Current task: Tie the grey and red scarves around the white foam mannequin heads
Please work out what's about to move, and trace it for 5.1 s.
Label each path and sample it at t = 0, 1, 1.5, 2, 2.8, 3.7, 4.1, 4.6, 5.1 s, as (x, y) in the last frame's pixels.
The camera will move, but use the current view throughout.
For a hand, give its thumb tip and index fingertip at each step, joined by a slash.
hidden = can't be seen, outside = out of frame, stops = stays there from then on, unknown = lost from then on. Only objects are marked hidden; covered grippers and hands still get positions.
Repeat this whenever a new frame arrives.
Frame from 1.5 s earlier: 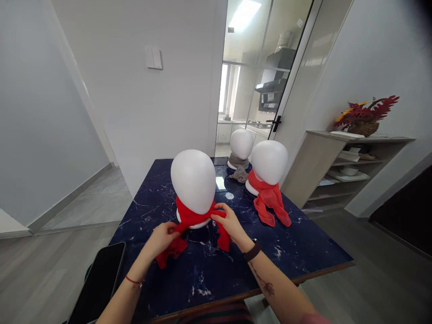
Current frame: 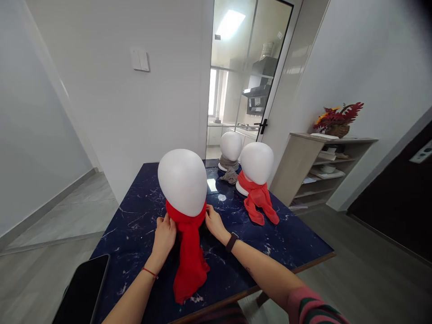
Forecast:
white foam mannequin head: (183, 184) (317, 191) (314, 210) (306, 203) (296, 194) (302, 197) stops
bright red scarf: (188, 238) (302, 254) (311, 258) (302, 249) (292, 238) (296, 241) stops
left hand: (172, 220)/(177, 219) (180, 216)/(181, 209) (183, 218)/(185, 213) (183, 218)/(185, 212) (183, 218)/(184, 212) (177, 227)/(181, 224) (185, 241)/(185, 240) (182, 247)/(181, 250) (183, 249)/(181, 252)
right hand: (204, 209)/(202, 208) (310, 235)/(302, 227) (322, 250)/(316, 247) unknown

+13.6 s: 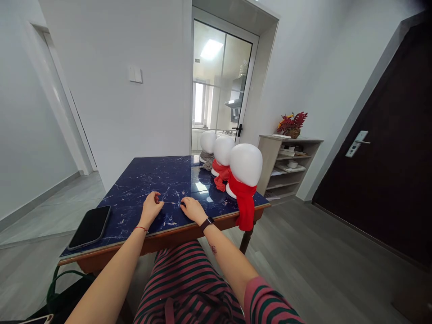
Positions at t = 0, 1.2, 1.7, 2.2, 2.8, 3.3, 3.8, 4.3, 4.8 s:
white foam mannequin head: (245, 167) (245, 167) (248, 169) (199, 155) (172, 156) stops
bright red scarf: (244, 199) (244, 199) (244, 198) (189, 191) (174, 187) (173, 185) stops
left hand: (160, 202)/(160, 196) (208, 203)/(212, 191) (239, 200)/(236, 184) (185, 176)/(186, 167) (166, 175)/(165, 170) (166, 183)/(170, 178) (165, 181)/(166, 179) (159, 181)/(160, 183) (164, 183)/(167, 179)
right hand: (181, 205)/(181, 203) (265, 183)/(264, 184) (254, 184)/(254, 185) (202, 171)/(200, 170) (183, 168)/(183, 167) (179, 182)/(174, 176) (181, 182)/(177, 179) (185, 177)/(183, 176) (179, 183)/(177, 182)

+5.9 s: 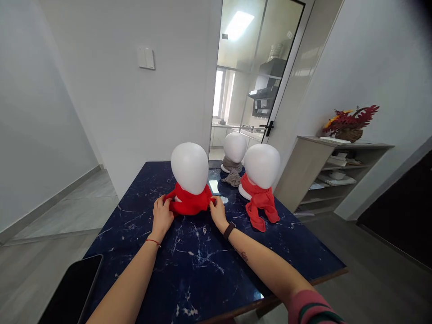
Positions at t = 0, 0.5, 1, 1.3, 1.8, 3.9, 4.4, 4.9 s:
bright red scarf: (190, 201) (191, 202) (190, 201) (193, 207) (191, 202) (179, 190) (218, 199) (218, 187)
left hand: (168, 210)/(172, 199) (177, 211)/(181, 205) (171, 209)/(172, 203) (165, 209)/(168, 202) (182, 206)/(177, 197) (192, 205)/(177, 192) stops
right hand: (211, 200)/(210, 199) (190, 219)/(191, 214) (201, 206)/(198, 206) (227, 194)/(224, 191) (220, 194)/(223, 191) (189, 126)/(185, 128) (215, 180)/(216, 173) (213, 170)/(215, 168)

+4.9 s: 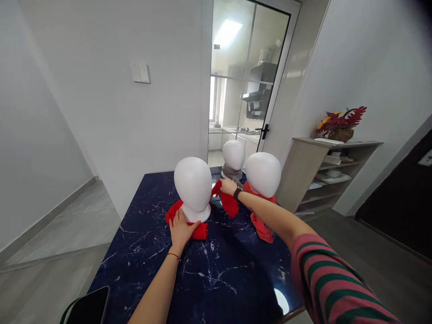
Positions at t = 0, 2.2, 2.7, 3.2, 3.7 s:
white foam mannequin head: (193, 187) (157, 166) (152, 166) (147, 166) (147, 166)
bright red scarf: (221, 199) hidden (181, 180) stops
left hand: (197, 220)/(181, 208) (170, 187)/(154, 182) (160, 181)/(143, 178) (157, 184)/(138, 182) (192, 210)/(186, 200)

